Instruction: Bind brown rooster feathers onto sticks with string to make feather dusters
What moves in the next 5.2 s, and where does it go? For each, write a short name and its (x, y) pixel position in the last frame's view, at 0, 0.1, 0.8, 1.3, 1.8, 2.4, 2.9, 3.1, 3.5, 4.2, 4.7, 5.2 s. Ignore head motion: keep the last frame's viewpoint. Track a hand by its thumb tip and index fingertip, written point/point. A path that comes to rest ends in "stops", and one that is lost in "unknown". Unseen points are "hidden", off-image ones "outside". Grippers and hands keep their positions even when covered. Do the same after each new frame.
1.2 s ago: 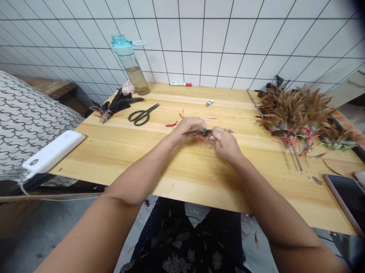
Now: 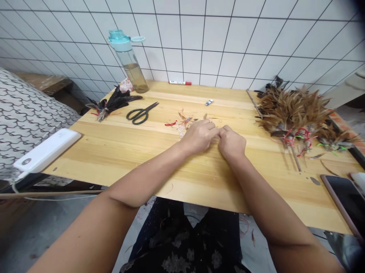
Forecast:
small brown feather bundle: hidden hidden (217, 119) (214, 121) (213, 123) (211, 123) (211, 126) (212, 125) (216, 123) stops
left hand: (214, 133)/(215, 138) (212, 132)/(212, 137) (216, 130)/(210, 132) (216, 125)/(211, 129) (214, 133)/(215, 130) (211, 135)/(214, 134) (210, 136)/(213, 136) (210, 139)/(214, 139) (215, 133)/(214, 131) (215, 137)/(218, 134) (215, 130)/(213, 127) (214, 130)/(213, 128)
right hand: (221, 135)/(216, 137) (218, 138)/(213, 140) (212, 133)/(216, 134) (211, 128)/(214, 139) (214, 136)/(210, 142) (209, 139)/(209, 141) (215, 140)/(204, 142) (208, 143)/(206, 143) (212, 140)/(211, 139) (213, 139)/(210, 137) (212, 136)/(212, 136) (212, 136)/(212, 135)

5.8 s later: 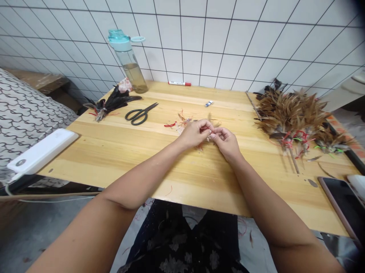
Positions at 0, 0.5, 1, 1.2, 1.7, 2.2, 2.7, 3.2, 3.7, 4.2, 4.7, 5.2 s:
small brown feather bundle: (211, 129) (212, 131) (211, 134) (211, 134) (211, 134) (213, 133) (213, 135) (214, 138) (217, 139) (217, 139) (217, 132) (204, 107)
left hand: (209, 132)/(212, 131) (213, 135)/(214, 133) (212, 134)/(210, 133) (212, 136)/(210, 134) (210, 134)/(212, 131) (209, 130)/(212, 131) (210, 132)/(214, 134) (209, 135)/(213, 135) (207, 136)/(208, 138) (212, 141)/(214, 137) (211, 135)/(215, 125) (199, 117)/(199, 120)
right hand: (209, 134)/(212, 132) (210, 137)/(209, 139) (213, 135)/(209, 137) (212, 136)/(208, 138) (213, 135)/(208, 136) (211, 134)/(209, 135) (215, 132)/(214, 131) (216, 135)/(212, 139) (223, 136)/(220, 139) (221, 136)/(219, 139) (221, 135)/(215, 134) (238, 131)/(241, 127)

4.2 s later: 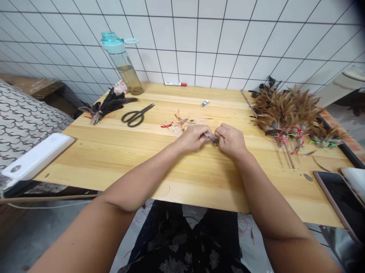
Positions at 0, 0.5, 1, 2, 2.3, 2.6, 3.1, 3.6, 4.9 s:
small brown feather bundle: (213, 138) (213, 131) (198, 106) (251, 103) (263, 102) hidden hidden hidden hidden
pile of red string and feather scraps: (180, 123) (180, 123) (180, 123) (180, 123) (180, 123) (180, 123) (169, 123) (162, 121) (162, 121)
left hand: (208, 139)/(211, 135) (207, 134)/(210, 124) (194, 116)/(195, 120) unknown
right hand: (217, 134)/(215, 137) (218, 134)/(212, 133) (234, 130)/(237, 125) (245, 130)/(241, 129) (245, 129)/(241, 130) (254, 127)/(255, 126) (249, 128)/(248, 128) (243, 127)/(239, 124) (236, 125)/(237, 121)

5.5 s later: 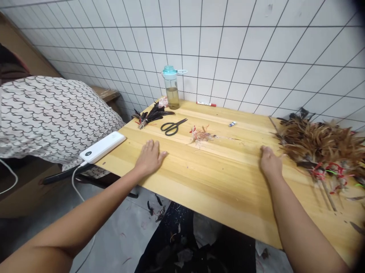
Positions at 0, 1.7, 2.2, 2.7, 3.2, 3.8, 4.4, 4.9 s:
pile of red string and feather scraps: (201, 136) (201, 136) (228, 146) (229, 153) (230, 158) (225, 160) (226, 157) (223, 158)
small loose brown feather: hidden hidden (249, 155) (249, 155) (246, 163) (242, 164) stops
left hand: (167, 154)/(160, 144) (213, 121)/(211, 120) (234, 129)/(236, 131) (249, 136)/(250, 140) (246, 151)/(247, 156) (237, 150)/(238, 150) (225, 148)/(221, 142) (207, 135)/(201, 130)

